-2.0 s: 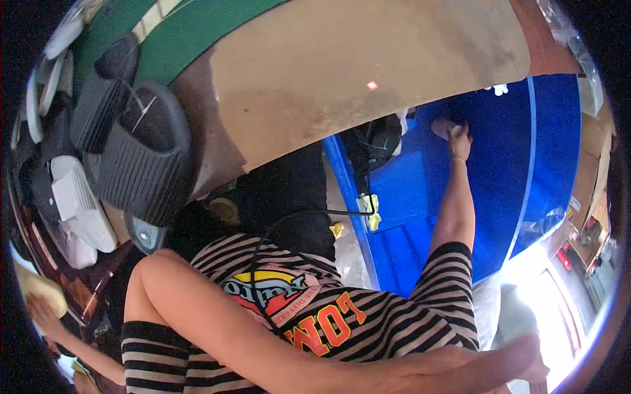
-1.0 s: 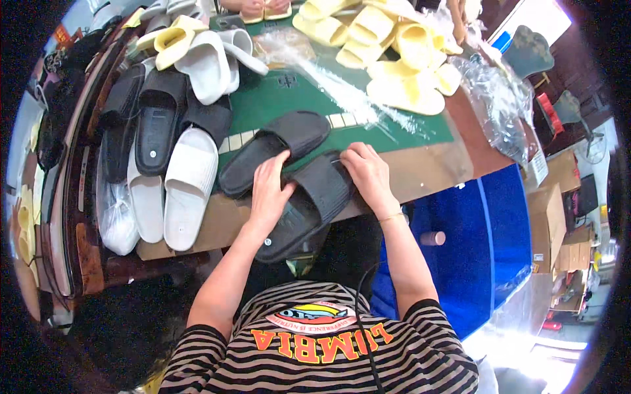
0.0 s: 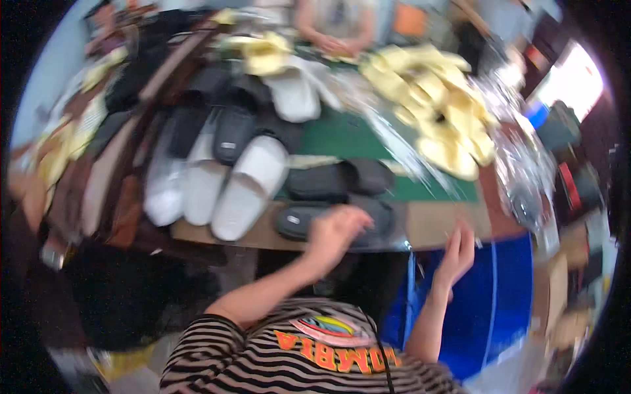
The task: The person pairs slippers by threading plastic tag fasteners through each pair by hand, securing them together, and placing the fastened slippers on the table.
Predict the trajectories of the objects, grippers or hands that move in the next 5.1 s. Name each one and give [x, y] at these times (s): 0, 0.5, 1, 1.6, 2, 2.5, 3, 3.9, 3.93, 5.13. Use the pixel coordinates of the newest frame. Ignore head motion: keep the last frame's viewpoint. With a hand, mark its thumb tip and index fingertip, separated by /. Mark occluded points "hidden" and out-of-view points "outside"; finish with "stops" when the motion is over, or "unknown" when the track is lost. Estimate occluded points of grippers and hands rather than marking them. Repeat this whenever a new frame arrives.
black slide slipper: [320, 222] [320, 222] [320, 222] [320, 222] [320, 222] [320, 222] [320, 222] [320, 222] [320, 222] [351, 222]
thin plastic tag fastener: hidden hidden [364, 235] [372, 232] [349, 238] [362, 243] [357, 247] [347, 254] [350, 252] [379, 216]
left hand: [363, 222]/[369, 220] [334, 208]/[347, 215] [362, 223]/[371, 229] [363, 233]/[365, 223] [338, 222]/[347, 225] [355, 235]/[364, 229] [362, 276]/[369, 274] [351, 281]/[360, 272] [353, 281]/[363, 272] [354, 215]/[357, 214]
right hand: [456, 231]/[455, 224] [378, 272]/[374, 269] [365, 246]/[365, 240] [384, 233]/[377, 231] [365, 253]/[360, 249] [366, 248]/[360, 248] [439, 231]/[432, 226] [369, 250]/[362, 246] [363, 251]/[357, 248] [390, 223]/[388, 221]

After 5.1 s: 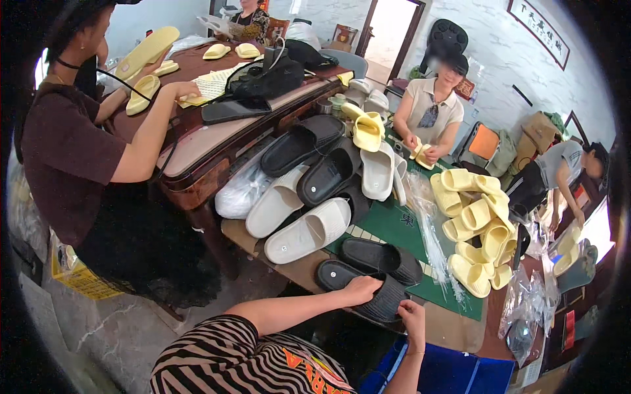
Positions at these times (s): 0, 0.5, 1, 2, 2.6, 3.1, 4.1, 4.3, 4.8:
black slide slipper: [370, 293] [375, 294] [361, 300] [361, 300] [361, 300] [361, 300] [386, 255] [356, 212] [311, 203]
black slide slipper: [381, 260] [381, 260] [381, 260] [372, 256] [375, 256] [377, 256] [363, 207] [323, 164] [275, 170]
thin plastic tag fastener: [392, 298] [394, 297] [396, 285] [400, 265] [404, 263] hidden hidden hidden hidden
left hand: [373, 290]/[375, 290] [378, 281]/[375, 284] [360, 230]/[363, 235] [384, 259]/[387, 258] [385, 257]/[387, 256] [382, 260]/[385, 257] [365, 246]/[367, 231] [332, 195]/[327, 182] [298, 190]/[279, 173]
right hand: [398, 307]/[397, 305] [416, 299]/[410, 299] [431, 287]/[420, 288] [404, 270]/[400, 266] [414, 266]/[412, 267] [468, 312]/[469, 304] [472, 326]/[470, 318] stops

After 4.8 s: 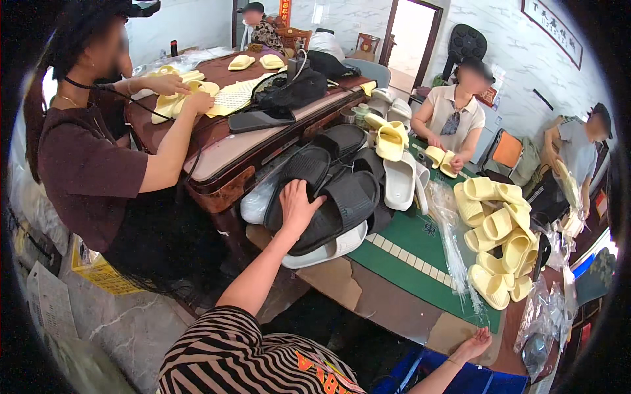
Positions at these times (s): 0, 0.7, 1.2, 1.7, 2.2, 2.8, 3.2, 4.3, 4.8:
black slide slipper: [335, 210] [344, 190] [320, 200] [339, 195] [359, 201] stops
black slide slipper: [301, 177] [311, 157] [292, 163] [333, 162] [259, 59] stops
yellow slide slipper: hidden hidden hidden hidden hidden hidden hidden [443, 297] [426, 310]
left hand: [322, 197]/[304, 181] [333, 176]/[321, 164] [316, 188]/[310, 176] [333, 218]/[335, 207] [368, 277]/[369, 270] [368, 281]/[370, 273] [367, 277]/[368, 269] [392, 289]/[399, 274] [398, 311]/[399, 302]
right hand: [490, 338]/[488, 332] [493, 336]/[490, 330] [505, 359]/[501, 361] [520, 388]/[523, 380] [487, 264]/[484, 264] [490, 227]/[484, 232] [510, 229]/[506, 237] [452, 324]/[444, 327] [434, 339]/[427, 345]

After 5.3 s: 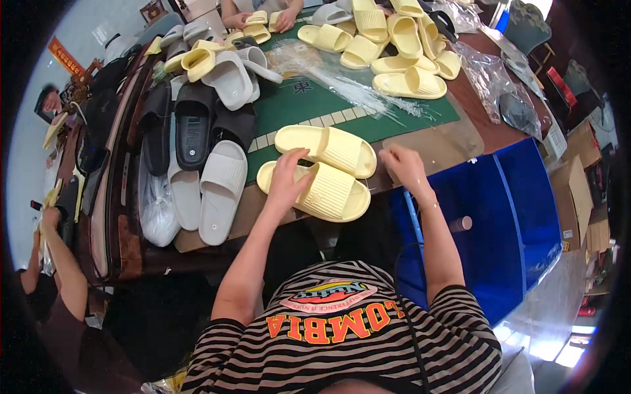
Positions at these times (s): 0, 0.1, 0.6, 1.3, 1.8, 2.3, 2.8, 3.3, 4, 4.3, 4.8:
yellow slide slipper: [315, 190] [316, 189] [323, 192] [314, 192] [314, 192] [314, 192] [314, 192] [314, 192] [309, 195] [315, 188] [193, 174]
yellow slide slipper: [327, 150] [327, 150] [295, 161] [278, 165] [278, 165] [278, 165] [278, 165] [278, 165] [278, 165] [286, 157] [158, 173]
thin plastic tag fastener: [381, 158] [371, 187] [358, 156] [355, 134] [350, 120] [349, 121] [354, 119] [360, 109] hidden hidden hidden
left hand: [309, 172]/[308, 150] [314, 171]/[316, 148] [309, 172]/[304, 165] [349, 142]/[345, 134] [349, 134]/[345, 132] [349, 134]/[345, 132] [351, 136]/[345, 132] [348, 132]/[343, 131] [309, 175]/[291, 160] [308, 164]/[307, 150] [171, 180]/[162, 174]
right hand: [381, 157]/[387, 161] [379, 179]/[383, 179] [364, 154]/[367, 154] [359, 136]/[363, 139] [363, 112]/[365, 118] [358, 109]/[359, 114] [362, 104]/[364, 109] [379, 90]/[380, 97] [403, 113]/[395, 122] stops

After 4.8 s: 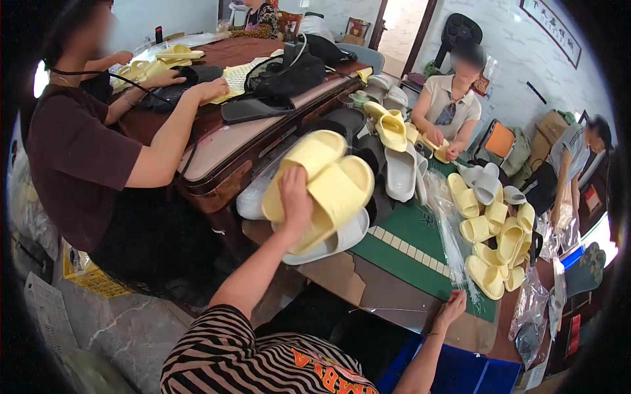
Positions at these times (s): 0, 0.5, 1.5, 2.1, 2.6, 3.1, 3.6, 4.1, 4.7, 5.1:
yellow slide slipper: [330, 204] [332, 191] [324, 203] [325, 193] stops
yellow slide slipper: hidden hidden hidden hidden hidden hidden [516, 244] [535, 244] [381, 309] [400, 315]
yellow slide slipper: hidden hidden hidden hidden hidden hidden hidden [504, 268] [405, 275] [420, 282]
left hand: [309, 187]/[309, 176] [314, 173]/[316, 159] [368, 270]/[368, 266] [324, 239]/[328, 227] [327, 260]/[333, 254] [405, 286]/[412, 277] [403, 284]/[409, 274] [413, 279]/[421, 262] [359, 265]/[363, 247] [397, 288]/[404, 273]
right hand: [465, 291]/[454, 295] [465, 290]/[454, 295] [378, 272]/[377, 275] [374, 273]/[371, 280] [398, 266]/[389, 274] [502, 271]/[497, 276] [528, 259]/[522, 269] [562, 272]/[555, 280] [421, 329]/[415, 329] [442, 321]/[438, 322]

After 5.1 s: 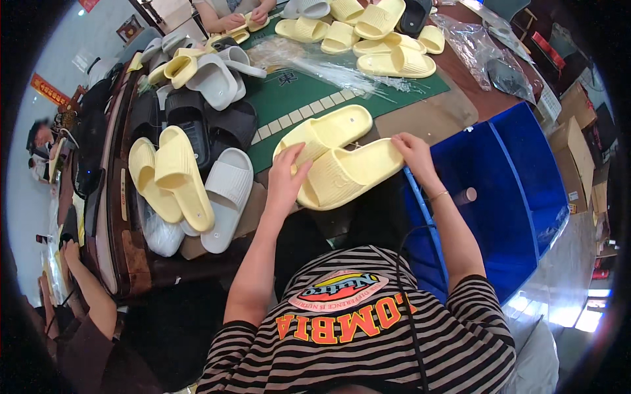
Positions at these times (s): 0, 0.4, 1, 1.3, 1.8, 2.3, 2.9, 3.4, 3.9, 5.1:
yellow slide slipper: [350, 173] [338, 168] [332, 141] [311, 129] [305, 138] stops
yellow slide slipper: [323, 135] [324, 127] [298, 173] [308, 172] [327, 171] [330, 165] [334, 173] [335, 166] [320, 178] [320, 178]
thin plastic tag fastener: hidden hidden [376, 93] [367, 131] [388, 142] [326, 192] [364, 148] [355, 146] hidden [329, 123]
left hand: [311, 162]/[303, 144] [313, 161]/[317, 138] [312, 152]/[307, 147] [307, 141]/[308, 142] [310, 154]/[308, 146] [326, 197]/[323, 193] [338, 167]/[336, 159] [337, 158]/[337, 155] [248, 160]/[252, 161] [310, 139]/[313, 138]
right hand: [395, 138]/[395, 140] [369, 122]/[371, 123] [380, 93]/[378, 99] [371, 131]/[374, 135] [395, 140]/[394, 146] [328, 190]/[331, 200] [378, 141]/[377, 139] [367, 144]/[368, 142] [409, 119]/[410, 122] [342, 114]/[341, 117]

